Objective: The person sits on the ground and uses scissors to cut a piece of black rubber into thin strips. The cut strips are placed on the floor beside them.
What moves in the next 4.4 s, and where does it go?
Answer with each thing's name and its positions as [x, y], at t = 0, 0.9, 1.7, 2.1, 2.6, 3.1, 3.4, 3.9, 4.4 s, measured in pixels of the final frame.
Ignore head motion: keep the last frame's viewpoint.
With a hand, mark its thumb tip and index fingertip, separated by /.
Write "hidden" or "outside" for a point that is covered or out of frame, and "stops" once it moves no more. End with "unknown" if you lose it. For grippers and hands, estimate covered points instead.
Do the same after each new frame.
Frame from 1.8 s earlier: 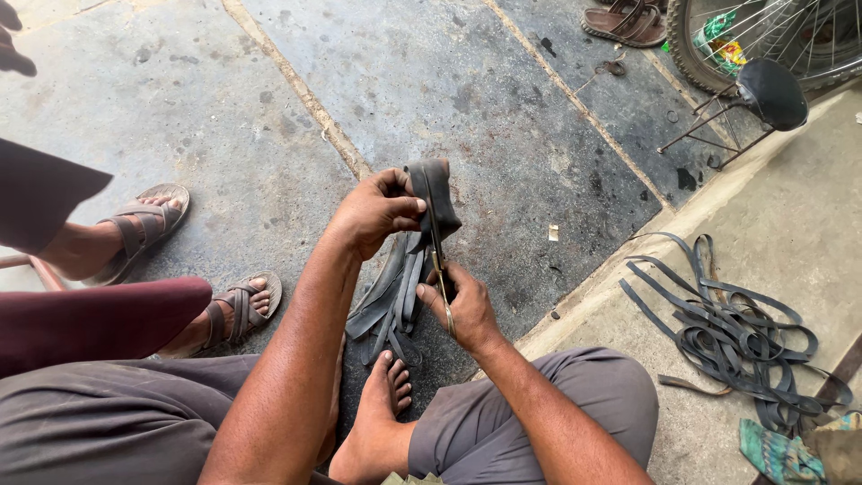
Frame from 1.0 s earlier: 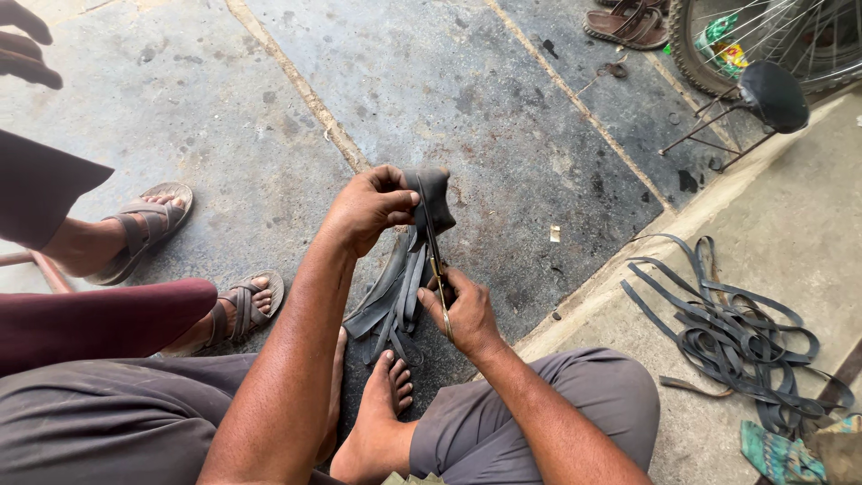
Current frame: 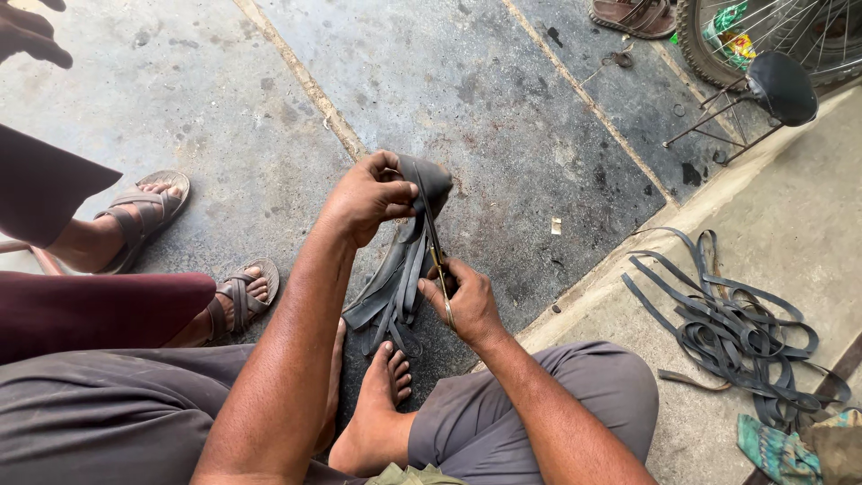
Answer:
wide black rubber piece: [424, 186] [424, 185] [424, 181] [429, 185] [424, 180] [422, 179] [423, 171] [416, 162] [427, 172]
left hand: [413, 187]/[408, 171] [409, 178]/[404, 179] [408, 174]/[406, 173] [413, 182]/[413, 185] [410, 185]/[410, 185] [405, 180]/[408, 180] [413, 186]/[413, 187] [402, 170]/[402, 173] [414, 182]/[415, 184]

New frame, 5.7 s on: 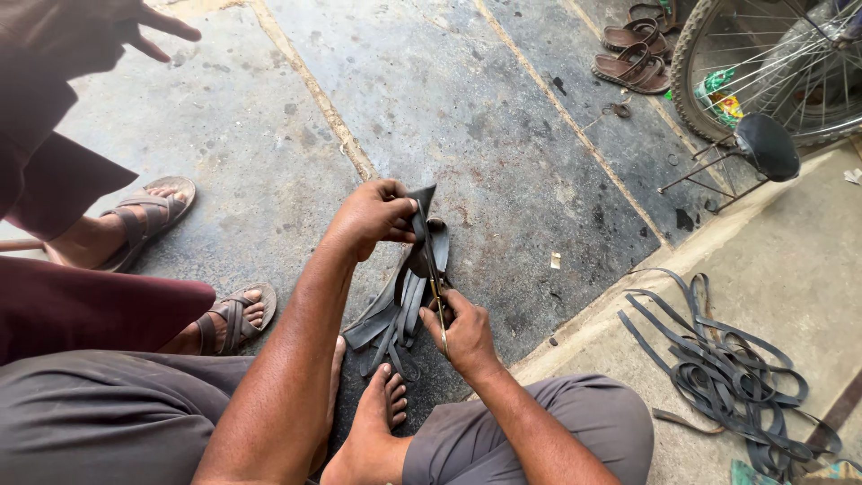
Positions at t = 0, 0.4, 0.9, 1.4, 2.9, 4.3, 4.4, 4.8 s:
brass-handled scissors: [434, 282] [437, 278] [435, 279] [441, 273] [441, 276] [543, 347] stops
wide black rubber piece: [424, 209] [432, 225] [430, 243] [449, 242] [494, 392] stops
thin black rubber strip: hidden hidden hidden [398, 271] [390, 278] [494, 265] [486, 240] [558, 312]
left hand: [413, 203]/[412, 207] [420, 212]/[419, 214] [415, 207]/[415, 209] [423, 219]/[424, 221] [425, 220]/[421, 227] [545, 208]/[547, 210] [524, 149]/[526, 142] [535, 324]/[528, 242]
right hand: [422, 309]/[434, 302] [425, 305]/[438, 310] [421, 306]/[436, 310] [421, 300]/[430, 302] [417, 300]/[428, 301] [433, 311]/[443, 295] [455, 315]/[462, 310] [578, 297]/[562, 291]

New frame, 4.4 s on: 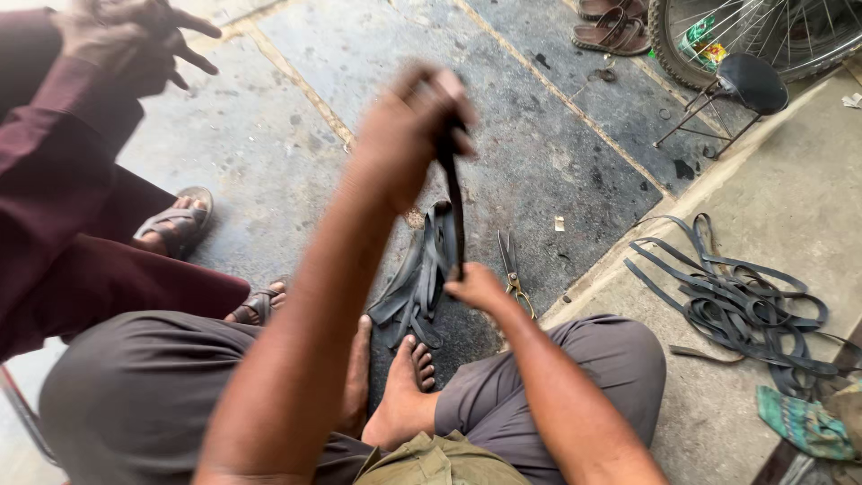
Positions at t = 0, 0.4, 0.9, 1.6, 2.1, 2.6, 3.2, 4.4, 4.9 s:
wide black rubber piece: [420, 267] [420, 267] [420, 267] [420, 267] [420, 267] [420, 267] [420, 267] [397, 252] [469, 215]
thin black rubber strip: [455, 202] [515, 246] [657, 279] [529, 213] [684, 274] outside [821, 363] hidden hidden
left hand: [450, 95]/[454, 90] [491, 257]/[482, 189] [494, 329]/[482, 315] unknown
right hand: [447, 288]/[454, 283] [531, 229]/[516, 227] outside [506, 292]/[490, 264] [659, 244]/[656, 247] outside [828, 360]/[839, 348] [442, 278]/[456, 274] [535, 162]/[547, 159]

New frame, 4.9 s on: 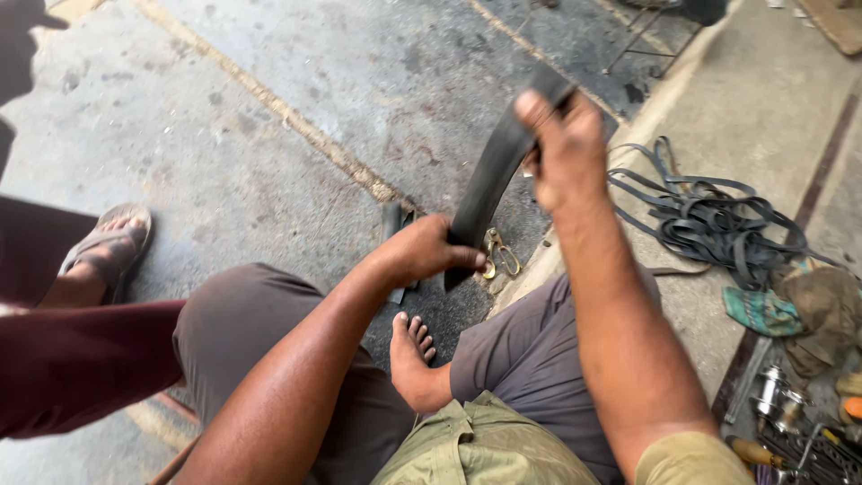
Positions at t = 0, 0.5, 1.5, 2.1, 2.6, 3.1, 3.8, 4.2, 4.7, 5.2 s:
wide black rubber piece: [493, 175] [471, 207] [518, 165] [493, 188] [452, 155] [503, 184] [464, 130] [483, 203] [424, 179] [387, 177]
left hand: [486, 263]/[482, 256] [450, 184]/[457, 187] [434, 196]/[438, 193] [466, 278]/[466, 280] [405, 177]/[411, 172] [460, 271]/[454, 264] [373, 149]/[386, 154] [461, 282]/[458, 283] [402, 176]/[405, 175] [409, 177]/[411, 176]
right hand: [522, 100]/[531, 94] [463, 243]/[451, 227] [464, 208]/[438, 208] [485, 190]/[475, 172] [434, 238]/[421, 242] [476, 191]/[468, 170] [439, 248]/[428, 242] [475, 188]/[462, 182] [434, 249]/[427, 244] [451, 221]/[446, 220]

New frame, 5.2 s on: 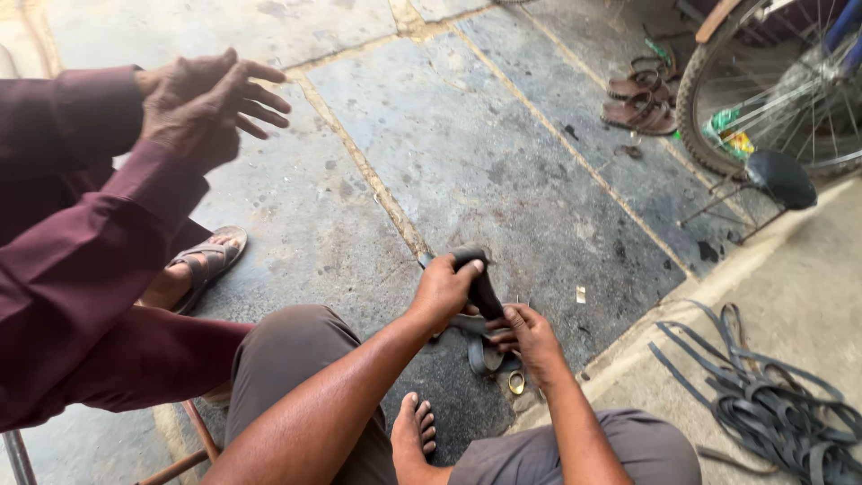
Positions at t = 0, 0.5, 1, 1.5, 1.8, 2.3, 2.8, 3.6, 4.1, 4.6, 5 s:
brass-handled scissors: [516, 372] [516, 372] [516, 372] [528, 315] [539, 334] [545, 324] [559, 311] [557, 260] [503, 340] [501, 335] [498, 335]
wide black rubber piece: [481, 283] [496, 287] [497, 300] [479, 264] [479, 268] [483, 269] [475, 264] [472, 240] [475, 256] [478, 264] [479, 262]
left hand: [479, 268]/[480, 266] [498, 282]/[492, 279] [504, 288]/[500, 286] [480, 270]/[475, 259] [484, 268]/[476, 262] [481, 265]/[484, 259] [474, 259]/[475, 254] [466, 247]/[459, 218] [469, 269]/[476, 232] [471, 276]/[477, 242] [471, 275]/[469, 239]
right hand: [505, 316]/[500, 312] [512, 356]/[536, 321] [495, 346]/[504, 335] [529, 348]/[549, 331] [530, 367]/[556, 358] [534, 353]/[536, 356] [532, 350]/[541, 350] [492, 319]/[501, 299] [462, 385]/[475, 362] [457, 370]/[471, 358] [454, 372]/[473, 359]

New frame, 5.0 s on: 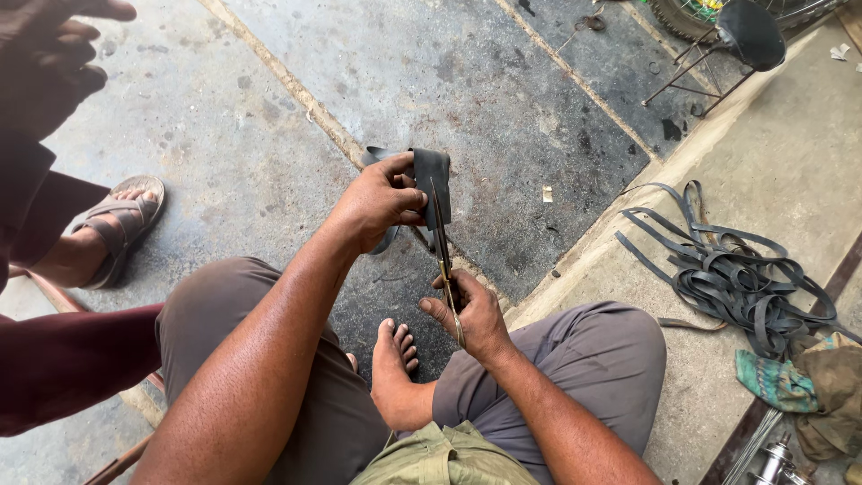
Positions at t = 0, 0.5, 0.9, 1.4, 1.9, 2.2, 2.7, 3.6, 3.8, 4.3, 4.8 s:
brass-handled scissors: [444, 265] [440, 267] [439, 265] [440, 269] [441, 272] [440, 274] [446, 271] [446, 271] [446, 272] [453, 281] [455, 283]
wide black rubber piece: [432, 185] [433, 188] [433, 188] [433, 187] [429, 184] [427, 185] [437, 199] [436, 209] [433, 202] [433, 205] [444, 224]
left hand: [424, 200]/[419, 159] [424, 204]/[423, 164] [424, 204]/[426, 164] [424, 203]/[426, 164] [422, 201]/[424, 163] [419, 193]/[421, 162] [427, 211]/[426, 174] [423, 205]/[427, 178] [422, 202]/[425, 175] [425, 208]/[425, 179] [432, 217]/[438, 185]

